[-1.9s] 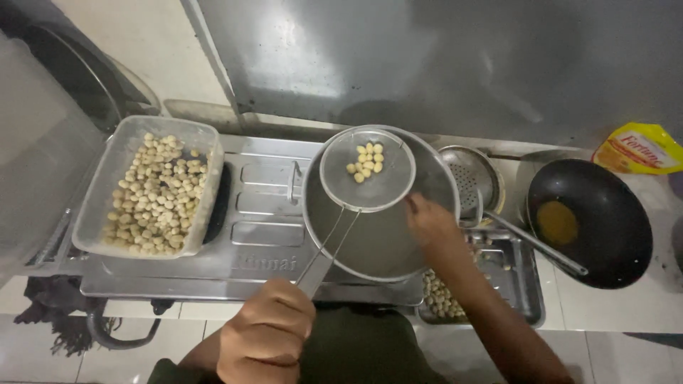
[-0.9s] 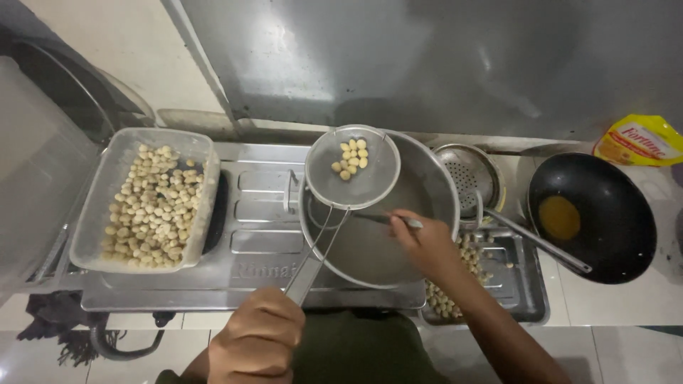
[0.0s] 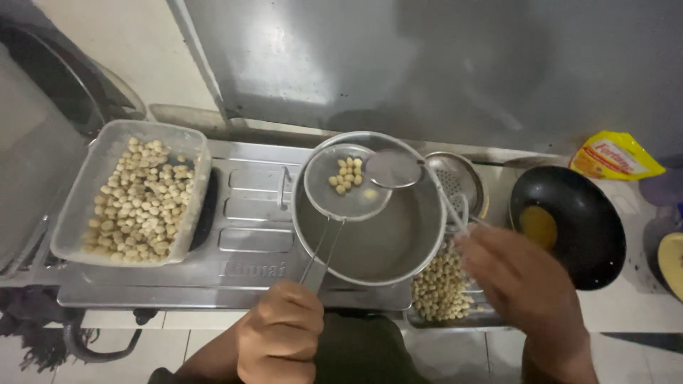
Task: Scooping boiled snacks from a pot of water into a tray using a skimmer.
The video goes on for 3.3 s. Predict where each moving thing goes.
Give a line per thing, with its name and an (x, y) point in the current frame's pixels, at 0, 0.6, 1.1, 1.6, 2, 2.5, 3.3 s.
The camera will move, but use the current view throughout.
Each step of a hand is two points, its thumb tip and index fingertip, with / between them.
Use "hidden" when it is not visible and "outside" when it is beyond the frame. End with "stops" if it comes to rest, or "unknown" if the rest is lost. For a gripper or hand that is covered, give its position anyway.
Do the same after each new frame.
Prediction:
large mesh strainer: (348, 182) (339, 175) (340, 174) (341, 173) (338, 171) (337, 179) (337, 178)
small mesh skimmer: (394, 169) (415, 199) (376, 260) (362, 263) (355, 218) (367, 213) (352, 260)
small batch of round snacks: (347, 175) (335, 166) (336, 165) (337, 164) (335, 162) (332, 168) (333, 169)
left hand: (322, 367)/(296, 357) (308, 353)/(289, 346) unknown
right hand: (475, 260)/(472, 242) (493, 231)/(490, 223) (390, 257)/(409, 264) (386, 274)/(383, 271) (390, 229)/(379, 226) (393, 233)/(388, 224) (390, 257)/(391, 254)

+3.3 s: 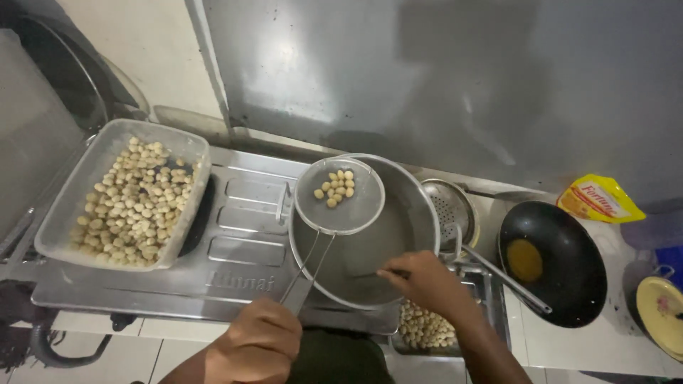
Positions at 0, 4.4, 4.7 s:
small mesh skimmer: (344, 278) (442, 295) (441, 309)
right hand: (382, 278)/(382, 275) (547, 383)/(520, 369) (520, 373)/(499, 362)

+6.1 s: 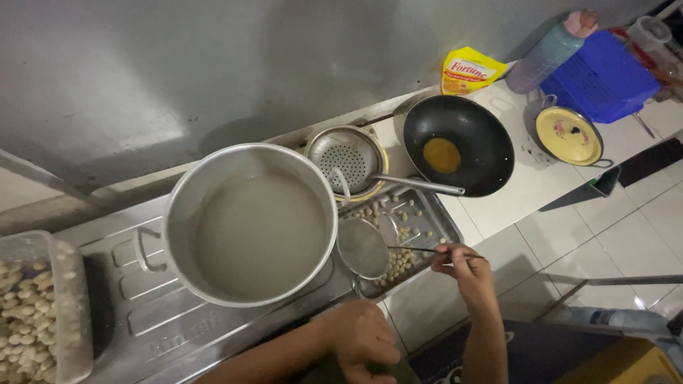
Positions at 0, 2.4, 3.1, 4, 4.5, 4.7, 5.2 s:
large mesh strainer: (363, 249) outside outside outside outside outside outside
small mesh skimmer: (384, 231) outside outside outside outside outside outside
left hand: (392, 380)/(367, 354) outside outside outside outside outside outside
right hand: (456, 248)/(441, 251) (45, 339)/(27, 346) (1, 325)/outside (40, 315)/outside (39, 315)/outside (31, 326)/outside outside

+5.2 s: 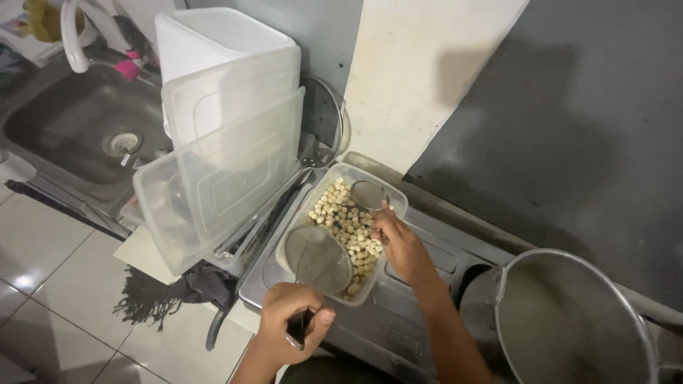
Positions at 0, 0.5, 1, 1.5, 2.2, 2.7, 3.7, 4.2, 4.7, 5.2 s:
large mesh strainer: (318, 259) (320, 264) (319, 261) (319, 261) (316, 266) (315, 259) (291, 269) (282, 265) (293, 266) (299, 260)
small mesh skimmer: (369, 195) (373, 205) (366, 208) (362, 202) (354, 216) (350, 195) (366, 211) (353, 223) stops
larger batch of round snacks: hidden hidden hidden hidden hidden (329, 249) (306, 256) (293, 251) (308, 252) (314, 247)
left hand: (333, 310)/(312, 318) (331, 302)/(317, 313) (329, 300)/(318, 310) (333, 304)/(317, 315) (330, 304)/(316, 315) (303, 299)/(304, 293) (323, 322)/(314, 331) (321, 326)/(307, 333) (316, 313)/(307, 324) (318, 309)/(310, 318)
right hand: (376, 235)/(373, 219) (383, 207)/(384, 204) (383, 213)/(383, 214) (372, 238)/(373, 230) (386, 223)/(378, 227) (392, 265)/(389, 257) (365, 256)/(354, 246) (376, 223)/(375, 217) (394, 220)/(386, 224) (383, 224)/(377, 227)

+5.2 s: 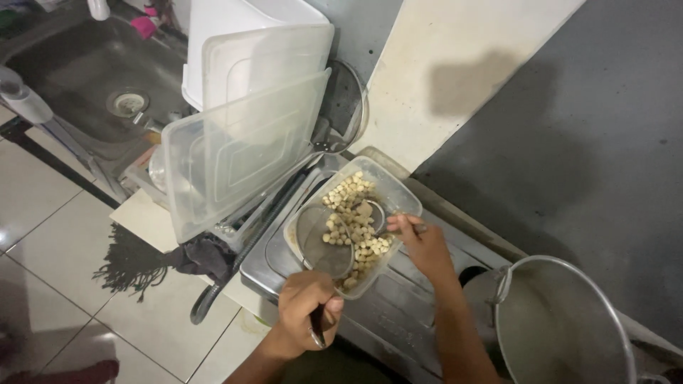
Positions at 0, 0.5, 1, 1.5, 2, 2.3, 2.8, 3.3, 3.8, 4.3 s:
large mesh strainer: (324, 241) (327, 241) (348, 223) (391, 238) (574, 335) outside (638, 379) (649, 358) (577, 339) (585, 356)
small mesh skimmer: (368, 215) (366, 207) (371, 203) (422, 216) (589, 287) (652, 344) (593, 348) (605, 329) (603, 376) (542, 380)
larger batch of round snacks: (341, 229) (348, 226) (351, 226) (397, 239) (582, 335) outside (637, 382) hidden hidden hidden
left hand: (340, 293)/(329, 302) (310, 301)/(306, 310) (260, 301)/(249, 318) (240, 292)/(248, 321) (393, 340)/(394, 359) outside outside outside outside outside
right hand: (400, 218)/(391, 221) (428, 224)/(412, 223) (405, 303)/(402, 291) (447, 331)/(445, 318) outside outside outside outside outside outside

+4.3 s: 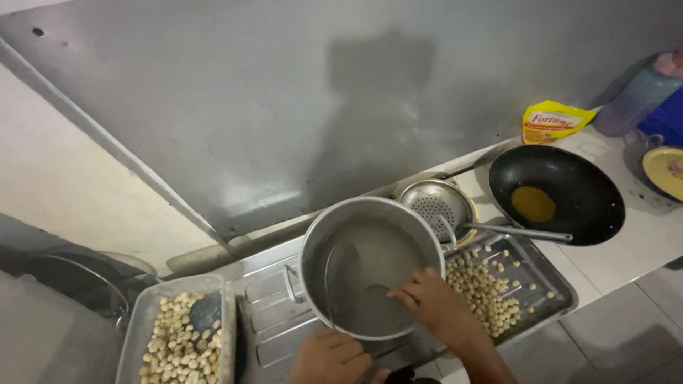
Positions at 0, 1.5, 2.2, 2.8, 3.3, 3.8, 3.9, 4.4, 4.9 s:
large mesh strainer: (343, 275) (323, 269) (327, 269) (329, 266) (329, 265) (328, 269) (326, 272) (319, 277) (329, 286)
small mesh skimmer: (374, 302) (374, 276) (355, 270) (393, 231) (375, 282) (371, 305) (371, 314) (366, 271) (379, 232)
left hand: (383, 371)/(353, 371) (370, 359)/(338, 372) (350, 344)/(328, 368) (335, 333)/(321, 352) (333, 333)/(321, 353) (335, 334)/(324, 355) (336, 333)/(326, 354) (349, 366)/outside (349, 364)/outside
right hand: (399, 303)/(394, 294) (397, 293)/(400, 289) (386, 301)/(391, 296) (413, 257)/(415, 248) (396, 281)/(403, 281) (413, 310)/(402, 292) (408, 315)/(401, 301) (400, 284)/(395, 276) (404, 265)/(401, 253)

